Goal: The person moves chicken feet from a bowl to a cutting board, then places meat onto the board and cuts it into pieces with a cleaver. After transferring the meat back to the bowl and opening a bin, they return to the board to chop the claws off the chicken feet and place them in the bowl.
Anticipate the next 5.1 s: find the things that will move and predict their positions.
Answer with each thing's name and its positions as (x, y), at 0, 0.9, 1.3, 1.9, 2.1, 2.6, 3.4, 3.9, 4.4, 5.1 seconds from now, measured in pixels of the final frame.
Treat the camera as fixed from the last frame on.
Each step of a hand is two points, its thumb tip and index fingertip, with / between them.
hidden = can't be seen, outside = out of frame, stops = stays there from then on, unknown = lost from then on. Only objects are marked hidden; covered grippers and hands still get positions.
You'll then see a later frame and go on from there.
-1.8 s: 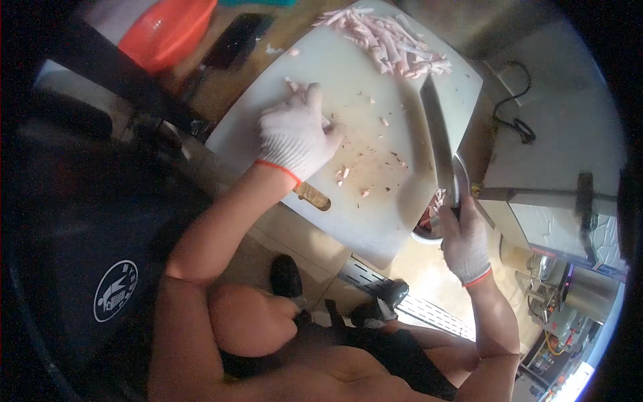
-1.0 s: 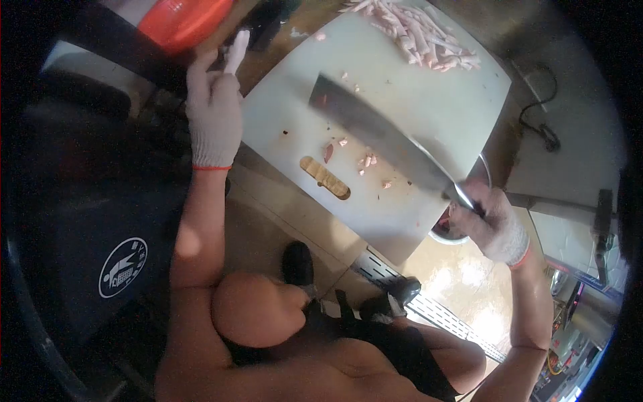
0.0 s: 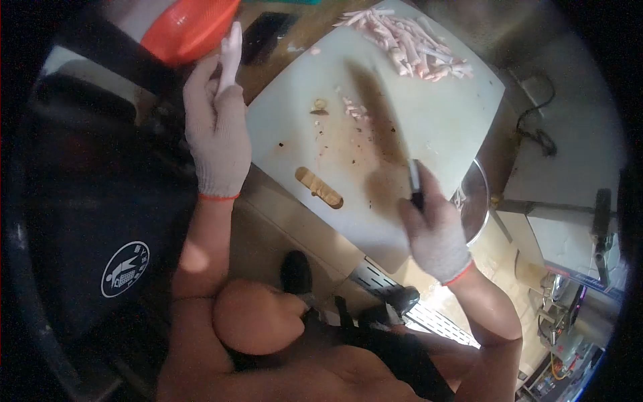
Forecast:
steel cleaver: (387, 126) (447, 98) (426, 82) (393, 88) (443, 42) (387, 85) (384, 87) (388, 90) (392, 82) (381, 90)
pale chicken foot: (230, 57) (397, 121) (386, 121) (383, 122) (382, 119) (385, 123) (383, 129) (383, 124) (382, 120) (374, 121)
pink-toed chicken foot: hidden (399, 84) (398, 80) (409, 73) stops
small heap of claw trimmings: (352, 109) (331, 110) stops
left hand: (231, 92)/(219, 64) (385, 154)/(378, 137) (383, 163)/(382, 150) (376, 169)/(381, 158) (374, 167)/(375, 158) (376, 169)/(379, 158) (384, 167)/(382, 148) (385, 164)/(385, 153) (379, 166)/(379, 158) (378, 166)/(379, 153)
right hand: (408, 201)/(417, 164) (459, 174)/(461, 158) (452, 148)/(451, 137) (426, 154)/(427, 159) (460, 127)/(451, 130) (417, 149)/(427, 162) (412, 149)/(425, 159) (418, 154)/(427, 159) (429, 146)/(430, 145) (417, 148)/(429, 158)

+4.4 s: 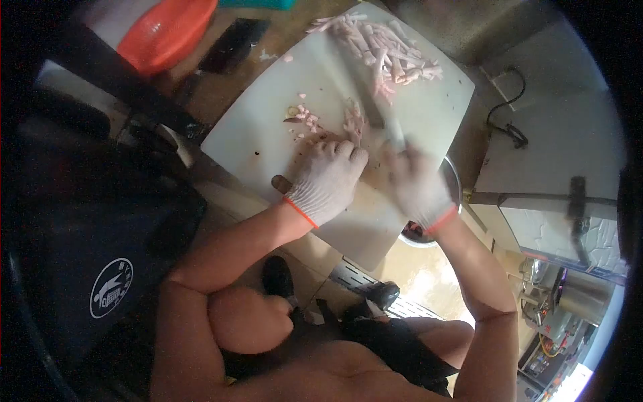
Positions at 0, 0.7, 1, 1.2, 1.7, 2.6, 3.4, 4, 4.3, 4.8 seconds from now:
steel cleaver: (365, 90) (353, 98) (377, 130) (392, 151) (337, 91) (439, 41) (448, 79) (398, 142) (503, 145) (524, 161)
pale chicken foot: (355, 127) (346, 128) (342, 122) (337, 115) (339, 125) (361, 137) (372, 137) (360, 136) (384, 116) hidden
left hand: (353, 170)/(352, 163) (351, 170)/(353, 158) (339, 158)/(339, 144) (329, 154)/(330, 137) (334, 156)/(341, 124) (344, 171)/(344, 157) (349, 167)/(345, 153) (347, 153)/(344, 133) (380, 132)/(384, 108) (465, 147)/(456, 131)
right hand: (401, 151)/(402, 149) (389, 153)/(401, 161) (407, 203)/(415, 200) (425, 218)/(424, 216) (377, 138)/(390, 145) (433, 136)/(429, 150) (464, 188)/(450, 191) (430, 209)/(428, 215) (504, 220)/(492, 233) (519, 208)/(505, 221)

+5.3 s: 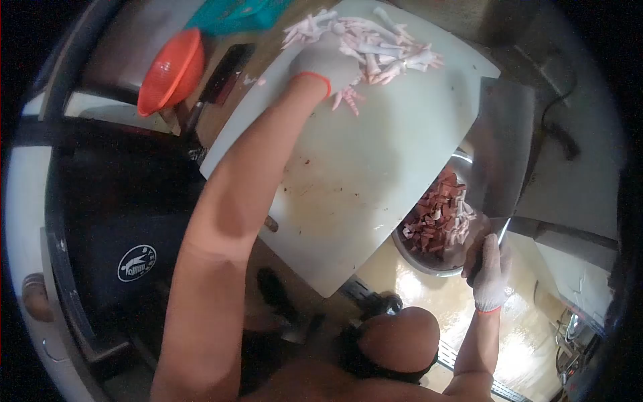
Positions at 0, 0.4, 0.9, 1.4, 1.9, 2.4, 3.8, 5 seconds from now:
steel cleaver: (502, 156) (384, 134) (299, 142) (282, 125) (284, 132) (291, 142) (296, 210) (219, 95)
pink-toed chicken foot: (345, 92) (329, 175) (318, 191) (308, 201) (316, 213) (318, 208) (222, 149) (330, 170)
left hand: (351, 58)/(335, 53) (301, 175)/(300, 180) (284, 197)/(282, 196) (277, 213)/(273, 198) (314, 265)/(308, 248) (283, 216)/(276, 201) (214, 172)/(211, 163) (317, 215)/(306, 200)
right hand: (493, 234)/(479, 243) (422, 227)/(426, 220) (351, 206)/(371, 203) (336, 210)/(360, 211) (318, 240)/(336, 231) (335, 230)/(348, 233) (338, 290)/(347, 271) (276, 237)/(297, 218)

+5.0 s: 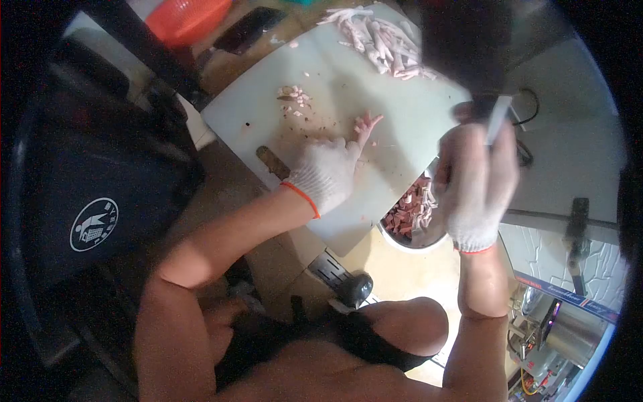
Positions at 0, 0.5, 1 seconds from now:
steel cleaver: (467, 45) (371, 121) (409, 72)
left hand: (356, 166)/(346, 151) (345, 151)/(339, 133) (338, 145)/(324, 133)
right hand: (457, 129)/(449, 127) (395, 192)/(406, 191) (431, 178)/(428, 177)

